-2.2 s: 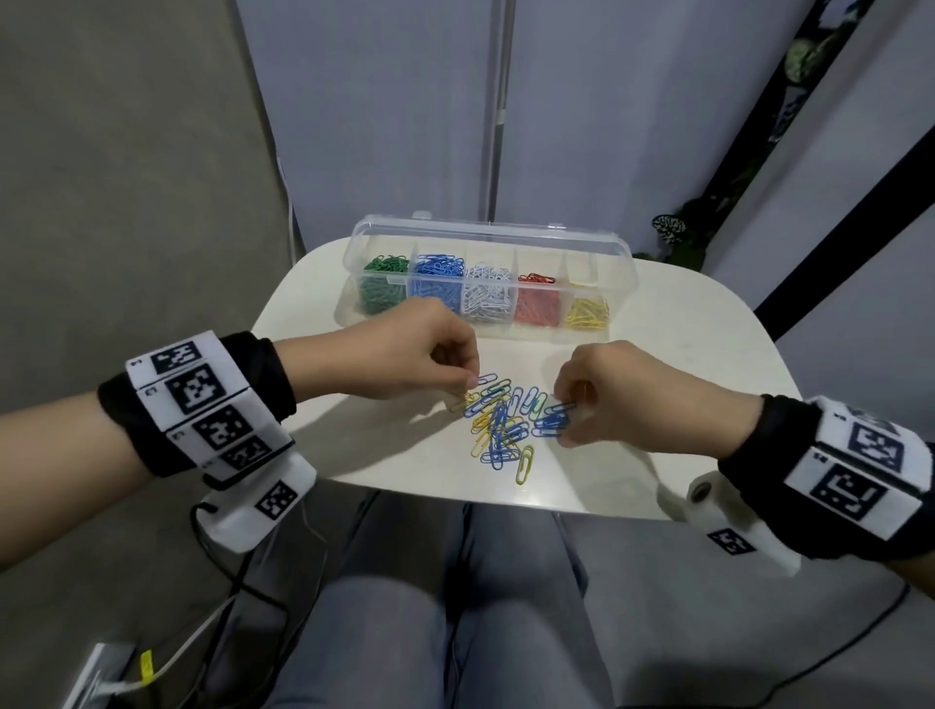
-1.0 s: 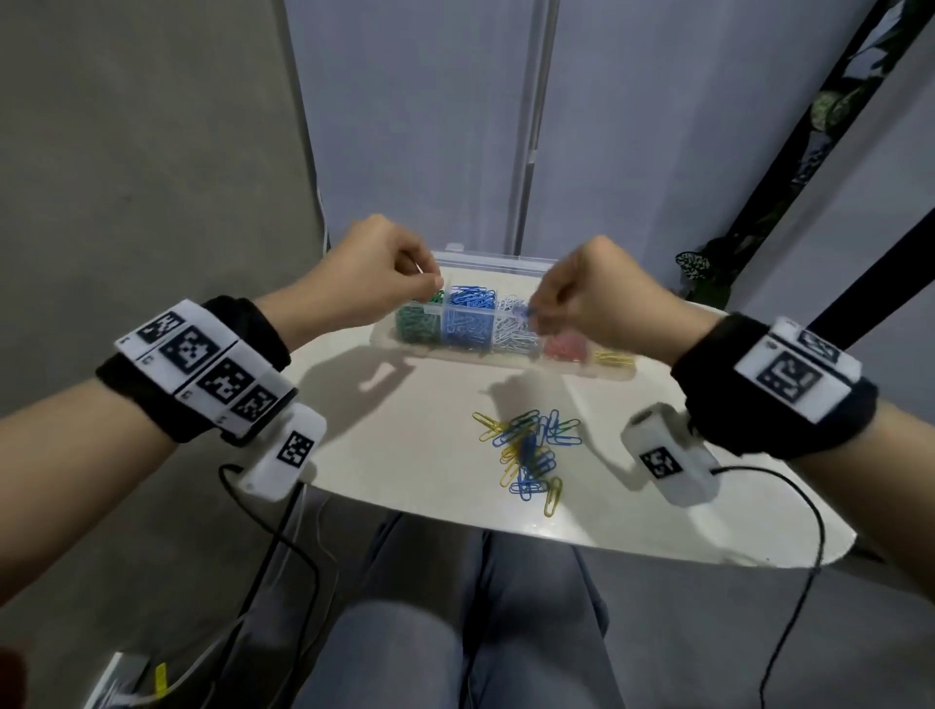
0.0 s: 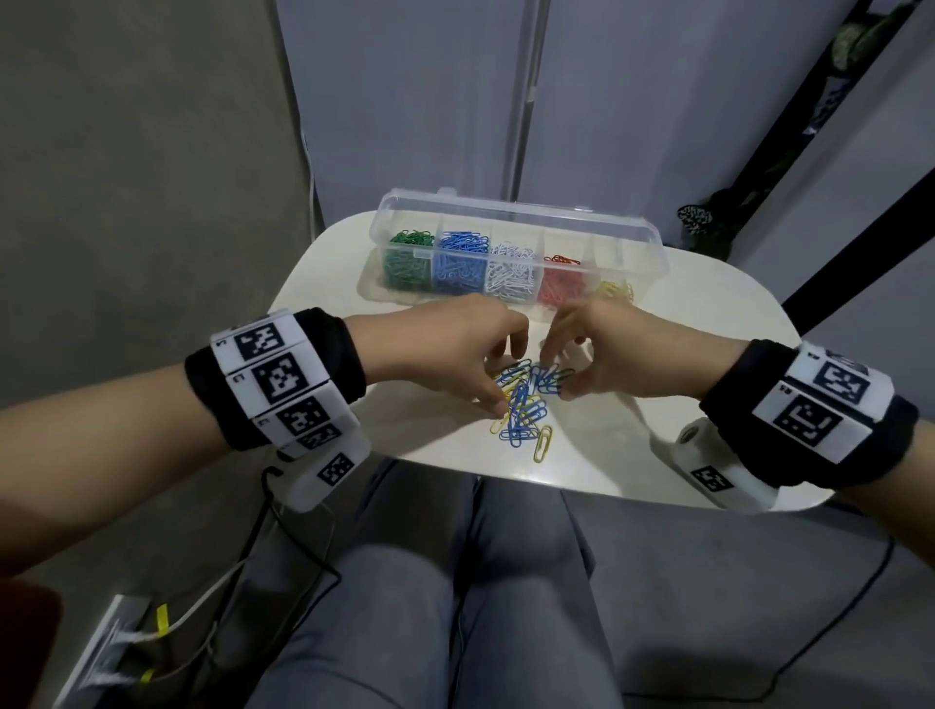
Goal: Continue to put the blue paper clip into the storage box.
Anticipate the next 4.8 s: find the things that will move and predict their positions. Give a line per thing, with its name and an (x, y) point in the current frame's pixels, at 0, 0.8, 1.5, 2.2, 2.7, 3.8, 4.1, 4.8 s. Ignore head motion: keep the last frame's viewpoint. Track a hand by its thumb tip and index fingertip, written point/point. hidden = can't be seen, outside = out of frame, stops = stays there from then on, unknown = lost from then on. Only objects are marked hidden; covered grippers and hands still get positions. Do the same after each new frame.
green paper clip: hidden (594, 355) (574, 390) stops
left hand: (510, 414)/(520, 357) (535, 374)/(535, 357) (504, 345)/(507, 340) (472, 239)/(475, 234) (485, 342)/(502, 330) (487, 328)/(483, 334) (485, 243)/(480, 253) (484, 290)/(481, 299)
right hand: (559, 398)/(536, 368) (571, 353)/(575, 346) (563, 367)/(531, 358) (538, 382)/(548, 373) (528, 366)/(522, 349) (529, 351)/(529, 357) (532, 330)/(495, 329) (530, 340)/(517, 343)

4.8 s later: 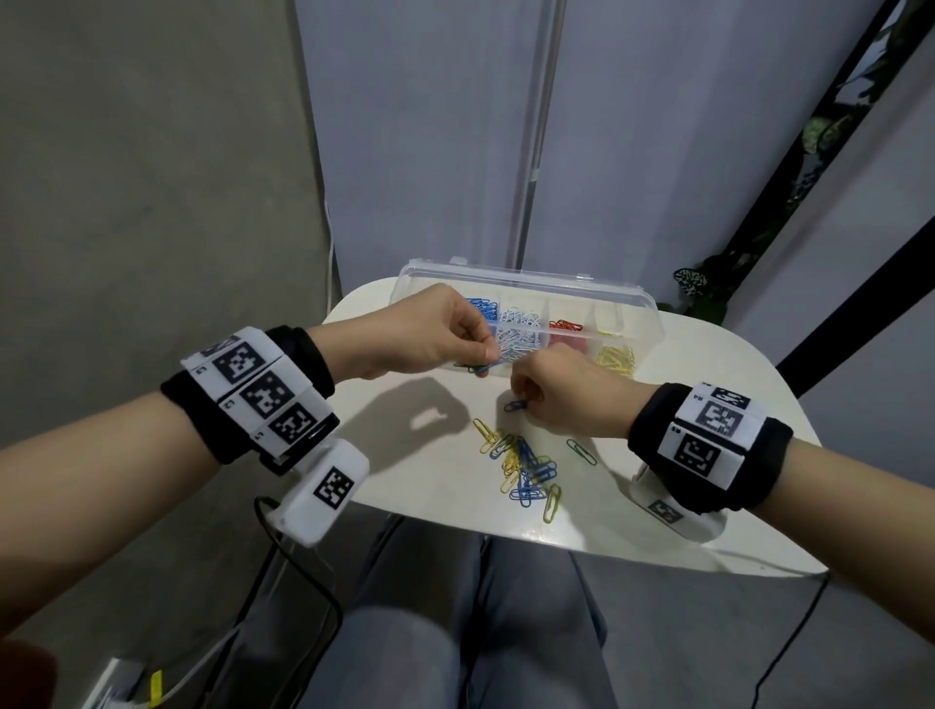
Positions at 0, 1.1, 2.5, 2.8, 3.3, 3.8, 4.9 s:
blue paper clip: (516, 405) (497, 412) stops
blue paper clip: (481, 368) (460, 336) (499, 333) (504, 327) (506, 328) hidden hidden
left hand: (495, 356)/(492, 364) (457, 337)/(450, 330) (491, 375)/(494, 362) (484, 356)/(492, 357) (484, 339)/(488, 346) (476, 351)/(465, 357) (462, 306)/(457, 293)
right hand: (538, 401)/(526, 404) (470, 334)/(468, 331) (511, 333)/(509, 330) (522, 328)/(521, 323) (517, 328)/(514, 323) (504, 303)/(497, 307) (490, 406)/(488, 399)

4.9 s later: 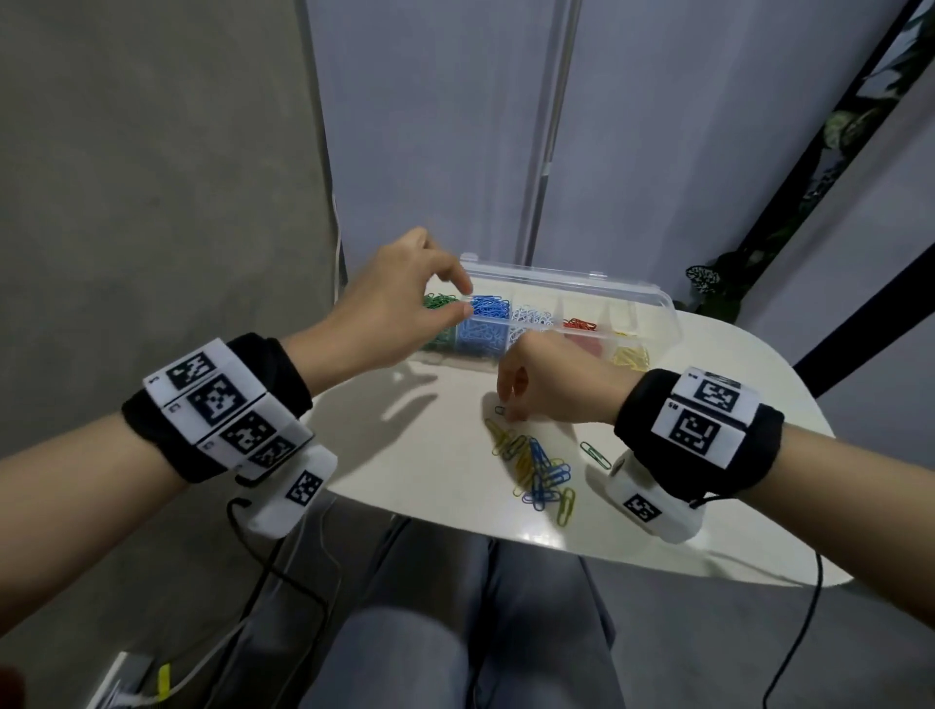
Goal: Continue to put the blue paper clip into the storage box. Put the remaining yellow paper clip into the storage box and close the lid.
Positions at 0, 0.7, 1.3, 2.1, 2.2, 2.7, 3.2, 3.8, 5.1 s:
left hand: (476, 305)/(470, 292) (543, 458)/(551, 445) (528, 424)/(531, 415) (493, 291)/(485, 282) (491, 285)/(485, 276) (471, 307)/(468, 296) (535, 475)/(512, 442) (539, 491)/(537, 460) (510, 293)/(489, 291)
right hand: (502, 407)/(500, 400) (588, 441)/(595, 434) (554, 479)/(545, 465) (542, 353)/(548, 350) (532, 326)/(542, 322) (503, 280)/(506, 269) (536, 436)/(548, 430) (549, 424)/(548, 422) (566, 335)/(563, 339)

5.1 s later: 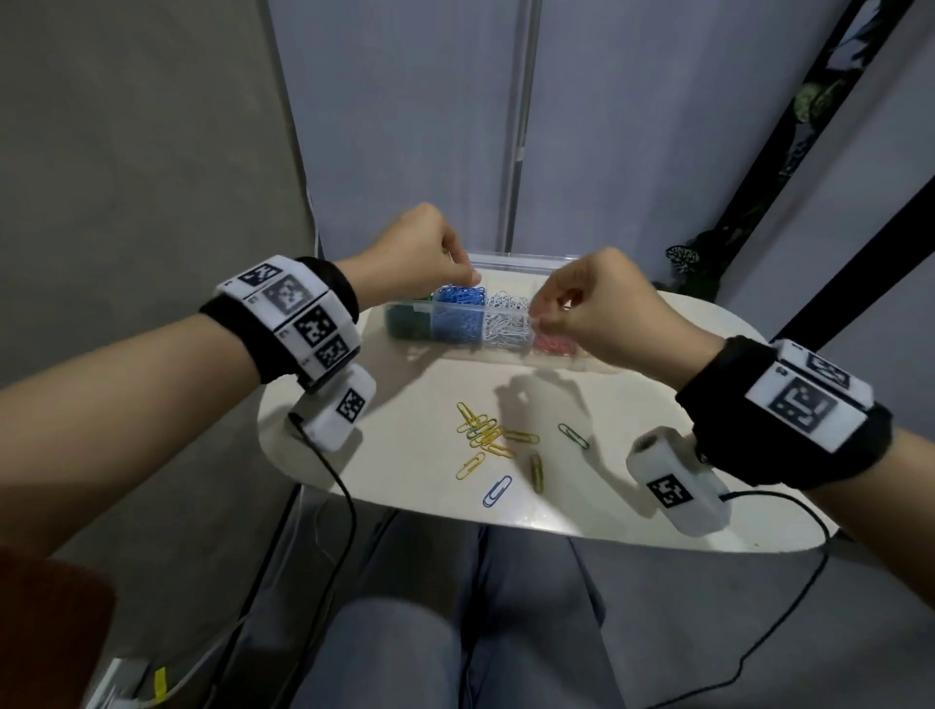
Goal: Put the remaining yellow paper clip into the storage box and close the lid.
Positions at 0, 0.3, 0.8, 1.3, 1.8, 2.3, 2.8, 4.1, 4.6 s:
green paper clip: (574, 436) (574, 436) (568, 428) (562, 420) (556, 413) (531, 399) hidden hidden hidden
blue paper clip: (497, 491) (497, 491) (506, 474) (470, 285) hidden hidden hidden hidden hidden
bunch of yellow paper clips: (485, 436) (485, 436) (485, 436) (485, 436) (485, 436) (485, 436) (485, 436) (485, 436) (516, 441)
left hand: (482, 279)/(461, 278) (516, 433)/(480, 413) (496, 467)/(488, 455) (471, 271)/(456, 278) (477, 407)/(476, 393) (440, 413)/(437, 391) (413, 408)/(413, 364) (474, 407)/(466, 411) (480, 423)/(469, 415)
right hand: (537, 319)/(534, 322) (561, 442)/(573, 430) (566, 414)/(566, 428) (565, 398)/(563, 410) (567, 409)/(573, 415) (547, 392)/(538, 397) (457, 337)/(442, 346) (514, 434)/(519, 420) (494, 427)/(504, 428)

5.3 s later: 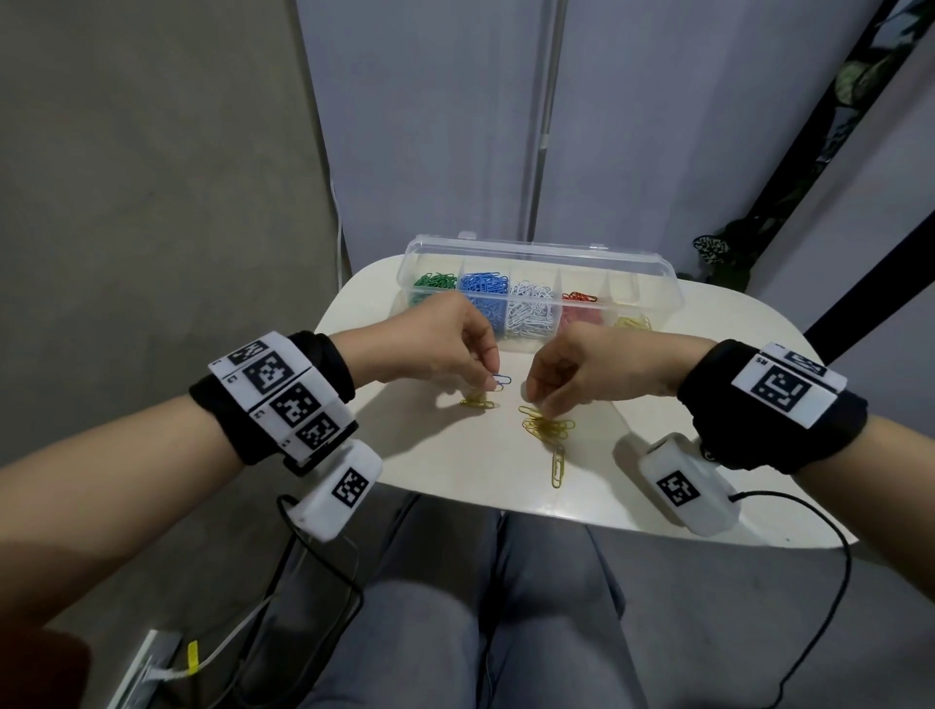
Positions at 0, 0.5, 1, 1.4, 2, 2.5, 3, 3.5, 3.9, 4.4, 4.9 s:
blue paper clip: (501, 380) (501, 276) hidden hidden hidden hidden hidden hidden hidden hidden hidden
bunch of yellow paper clips: (546, 425) (546, 424) (537, 423) (550, 405) (621, 303) (640, 284) hidden hidden hidden hidden hidden
yellow paper clips: hidden hidden hidden hidden hidden hidden (533, 420) (533, 420) (521, 419) (521, 413) (622, 274)
small cluster of yellow paper clips: (478, 401) (478, 401) (478, 401) (478, 401) (478, 401) (478, 401) (478, 401) (485, 397) (491, 395) (493, 392) (501, 371)
left hand: (493, 387)/(493, 376) (496, 280)/(490, 270) (489, 270)/(481, 248) (511, 302)/(512, 289) (529, 454)/(555, 435) (528, 442)/(526, 434) (538, 391)/(534, 392) (485, 412)/(473, 376) (488, 396)/(484, 389) (489, 390)/(486, 388) (489, 374)/(482, 372)
right hand: (537, 413)/(528, 403) (557, 482)/(524, 410) (534, 442)/(519, 412) (544, 410)/(552, 406) (608, 295)/(608, 298) (641, 280)/(658, 275) (554, 363)/(553, 354) (543, 404)/(523, 396) (526, 414)/(531, 414) (533, 401)/(522, 404) (641, 275)/(634, 269)

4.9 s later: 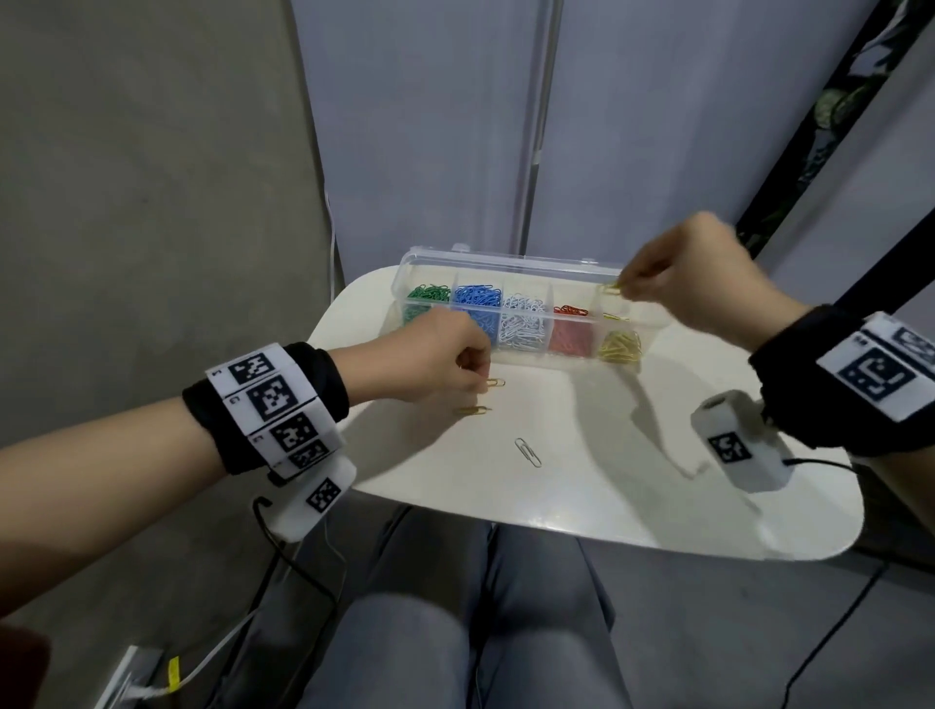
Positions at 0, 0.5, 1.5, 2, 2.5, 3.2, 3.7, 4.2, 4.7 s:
clear plastic storage box lid: (532, 272) (532, 272) (532, 272) (532, 272) (532, 272) (532, 272) (517, 260) (529, 235) (529, 288)
small cluster of yellow paper clips: (494, 383) (519, 371) hidden hidden hidden hidden hidden hidden hidden
yellow paper clip: (470, 411) (470, 411) (475, 412) (474, 411) (609, 290) hidden hidden hidden hidden
left hand: (482, 386)/(475, 384) (526, 366)/(518, 351) (465, 412)/(463, 405) (462, 408)/(456, 408) (593, 296)/(597, 287) (520, 248)/(515, 241) (434, 237)/(404, 231) (408, 230)/(396, 224) (406, 242)/(423, 264)
right hand: (630, 291)/(624, 285) (531, 349)/(529, 335) (594, 322)/(601, 318) (527, 447)/(523, 443) (579, 400)/(582, 413) (584, 403)/(584, 414) (531, 260)/(539, 249) (662, 225)/(652, 239) (654, 278)/(646, 275)

